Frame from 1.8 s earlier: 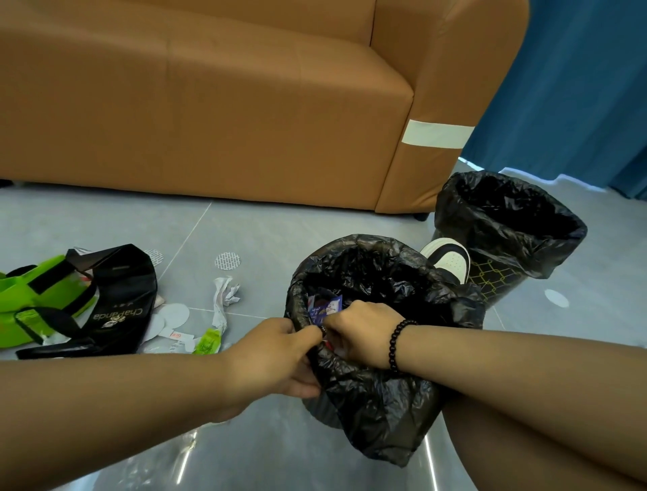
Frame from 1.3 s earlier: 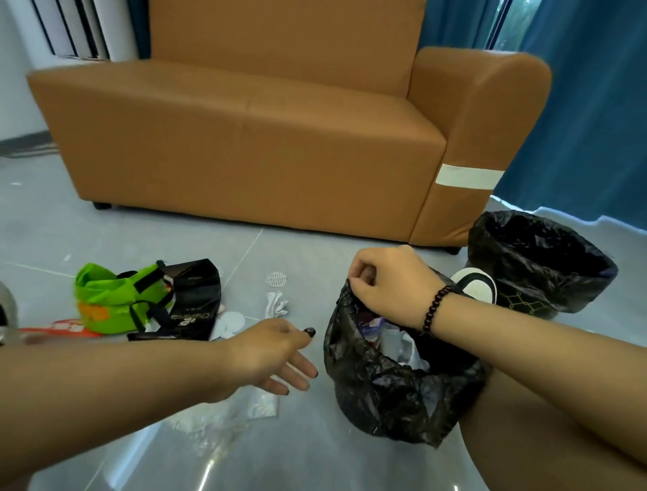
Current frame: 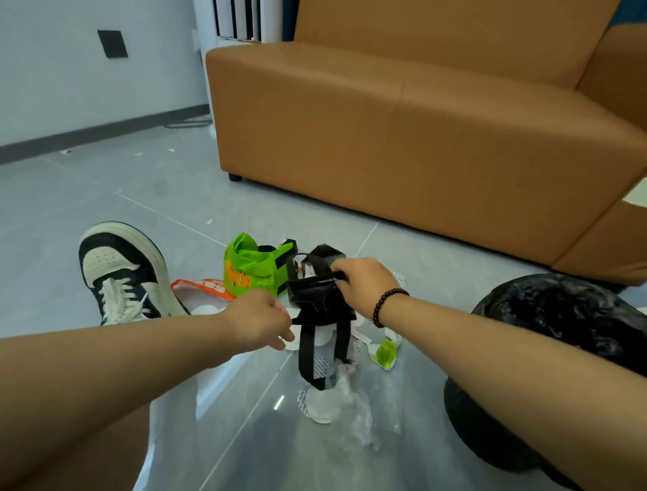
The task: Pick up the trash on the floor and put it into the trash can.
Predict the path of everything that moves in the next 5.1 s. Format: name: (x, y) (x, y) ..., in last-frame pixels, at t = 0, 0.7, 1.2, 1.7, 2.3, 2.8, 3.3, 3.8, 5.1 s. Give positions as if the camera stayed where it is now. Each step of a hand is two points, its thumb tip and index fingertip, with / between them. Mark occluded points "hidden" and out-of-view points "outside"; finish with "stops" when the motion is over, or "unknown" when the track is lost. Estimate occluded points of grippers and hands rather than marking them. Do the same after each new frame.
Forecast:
black ChaPanda coffee bag: (319, 292) (536, 429) hidden (429, 374) (483, 409) outside (630, 484) outside (626, 451)
left hand: (282, 320)/(287, 327) (388, 290)/(344, 293) (388, 258)/(314, 218) (364, 277)/(365, 292) (447, 241)/(477, 237) (561, 320)/(618, 300) (546, 341)/(571, 311) outside/(600, 306) (549, 323)/(533, 270)
right hand: (340, 276)/(328, 272) (618, 351)/(575, 343) unknown

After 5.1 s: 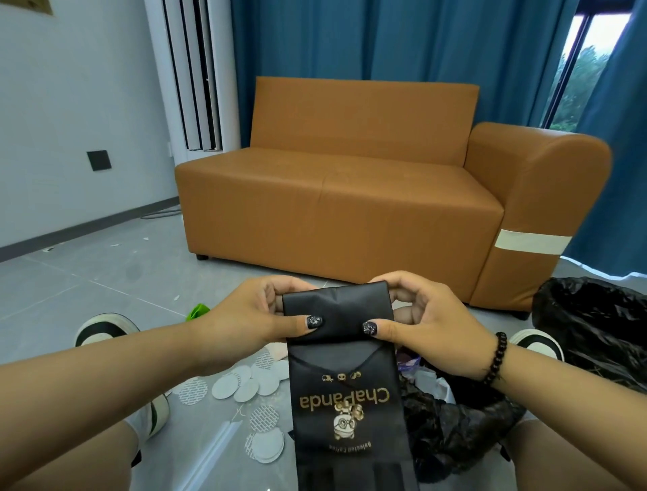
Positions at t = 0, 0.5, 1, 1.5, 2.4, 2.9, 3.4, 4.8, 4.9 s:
black ChaPanda coffee bag: (346, 385) (355, 381) (335, 380) (328, 369) (333, 338) (339, 335) (345, 335) (330, 331) (324, 335)
left hand: (314, 328)/(323, 303) (327, 308)/(339, 315) (327, 341)/(323, 305) (324, 310)/(333, 322) (322, 335)/(319, 285) (319, 302)/(330, 293) (309, 280)/(342, 304) (319, 313)/(347, 321) (318, 319)/(334, 330)
right hand: (367, 328)/(364, 292) (380, 311)/(386, 299) (393, 327)/(361, 320) (367, 330)/(358, 293) (382, 336)/(355, 291) (371, 318)/(365, 268) (375, 317)/(377, 284) (360, 335)/(350, 309) (353, 333)/(343, 321)

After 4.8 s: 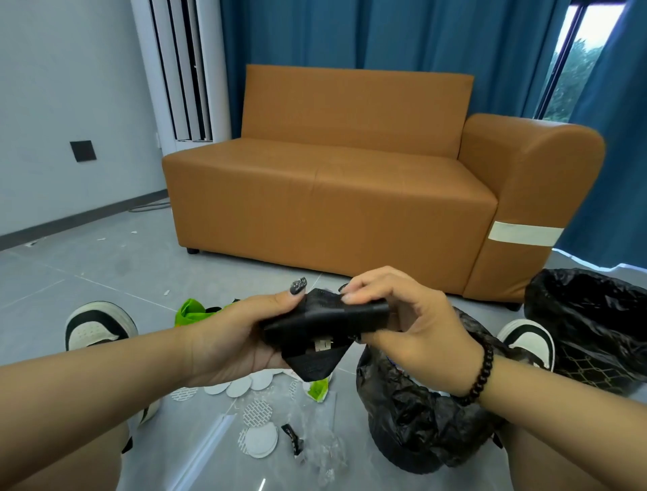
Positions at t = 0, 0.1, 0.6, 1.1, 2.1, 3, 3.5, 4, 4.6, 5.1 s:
small trash can with black liner: (430, 405) (430, 405) (430, 405) (430, 405) (452, 400) (459, 396) (441, 369) (427, 343) (422, 345) (413, 360)
black ChaPanda coffee bag: (323, 326) (317, 330) (357, 305) (417, 312) (428, 403) (399, 421) hidden hidden hidden hidden
left hand: (311, 307)/(341, 316) (310, 313)/(327, 324) (355, 317)/(346, 285) (415, 328)/(399, 290) (374, 367)/(367, 369) (375, 375)/(385, 372) (376, 364)/(387, 373) (374, 335)/(378, 344) (327, 354)/(312, 354) (254, 423)/(254, 414)
right hand: (355, 330)/(345, 303) (347, 328)/(337, 315) (370, 304)/(372, 259) (426, 314)/(424, 281) (430, 413)/(410, 377) (406, 417)/(388, 388) (411, 366)/(409, 373) (445, 395)/(441, 393) (392, 398)/(387, 397) (321, 452)/(329, 420)

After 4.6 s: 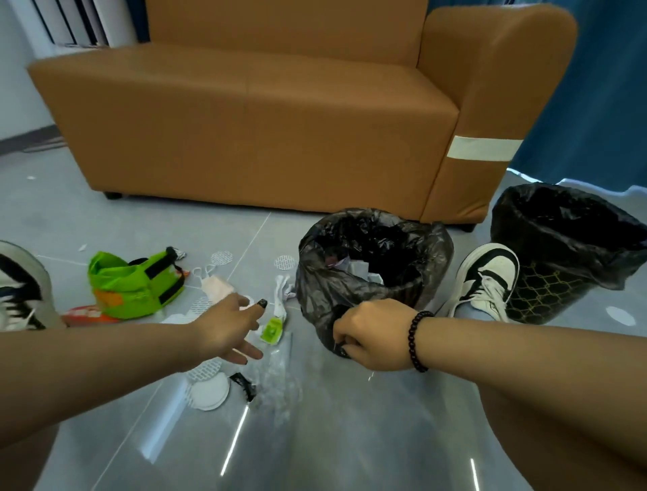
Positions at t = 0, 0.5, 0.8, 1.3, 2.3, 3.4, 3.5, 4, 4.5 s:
small trash can with black liner: (372, 278) (368, 293) stops
crumpled clear plastic with black wrapper: (271, 393) (271, 393) (265, 397) (242, 333) (290, 237) (320, 311) (320, 317) (301, 315) (263, 265)
left hand: (267, 299)/(252, 300) (187, 383)/(189, 373) (190, 388)/(199, 372) (216, 345)/(221, 317) (220, 341)/(245, 241) (264, 302)/(289, 242) (265, 276)/(279, 251) (272, 349)/(246, 349) (247, 270)/(233, 255)
right hand: (341, 338)/(337, 336) (273, 397)/(281, 363) (242, 395)/(269, 358) (255, 340)/(258, 326) (274, 209)/(286, 214) (296, 299)/(303, 302) (305, 313)/(289, 298) (293, 311)/(295, 284) (257, 280)/(234, 261)

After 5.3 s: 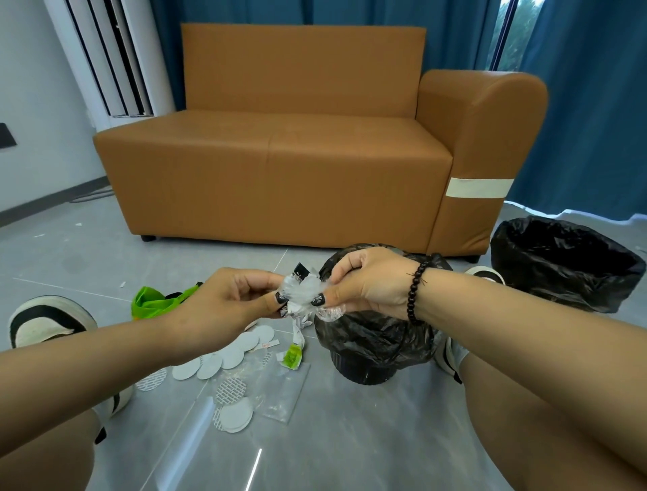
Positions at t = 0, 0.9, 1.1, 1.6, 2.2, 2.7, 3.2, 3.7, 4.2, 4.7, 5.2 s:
crumpled clear plastic with black wrapper: (302, 294) (300, 309) (296, 317) (352, 269) (361, 279) (367, 283) (367, 283) (367, 283) (367, 283) hidden hidden
flat translucent zip bag: (279, 391) (279, 391) (279, 391) (279, 391) (279, 391) (279, 391) (279, 391) (280, 382) (265, 344) (294, 329) (296, 306)
left hand: (297, 291)/(307, 289) (287, 313)/(284, 280) (292, 326)/(294, 319) (293, 321)/(308, 305) (288, 383)/(300, 381) (265, 384)/(282, 384) (236, 394)/(251, 392) (210, 385)/(226, 382) (226, 371)/(228, 344) (275, 318)/(276, 298) (253, 274)/(249, 253)
right hand: (322, 306)/(333, 282) (296, 314)/(294, 282) (304, 319)/(289, 296) (367, 259)/(360, 248) (369, 267)/(372, 272) (360, 261)/(359, 266) (296, 360)/(279, 355) (284, 409)/(265, 398) (269, 341)/(257, 350) (299, 277)/(287, 271) (317, 283)/(304, 270)

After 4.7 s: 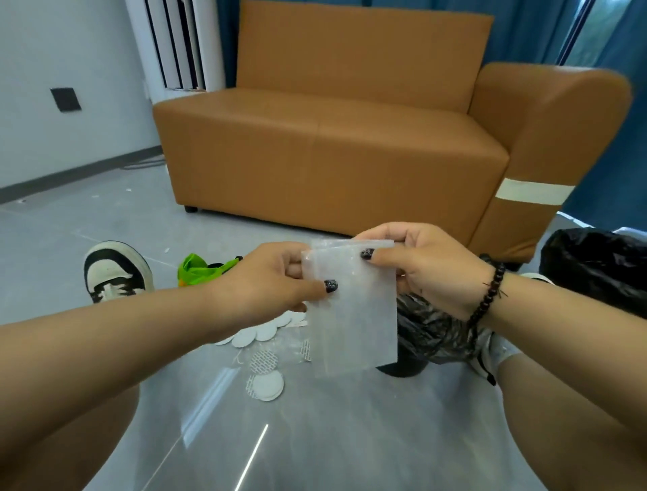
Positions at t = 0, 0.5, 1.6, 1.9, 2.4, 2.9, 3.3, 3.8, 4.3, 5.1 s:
flat translucent zip bag: (351, 307) (355, 285) (332, 289) (331, 295) (332, 293) (338, 293) (343, 290) (354, 285) (390, 260) (401, 257)
left hand: (336, 293)/(336, 275) (321, 248)/(315, 228) (314, 264)/(310, 250) (320, 253)/(313, 256) (316, 257)/(300, 262) (322, 271)/(307, 261) (328, 283)/(326, 274) (341, 272)/(341, 282) (376, 265)/(371, 264) (388, 312)/(389, 270)
right hand: (363, 257)/(352, 250) (378, 265)/(367, 251) (374, 255)/(360, 257) (365, 279)/(357, 264) (362, 267)/(356, 261) (356, 279)/(342, 260) (369, 276)/(352, 265) (379, 276)/(370, 264) (412, 250)/(417, 230) (411, 241)/(424, 237)

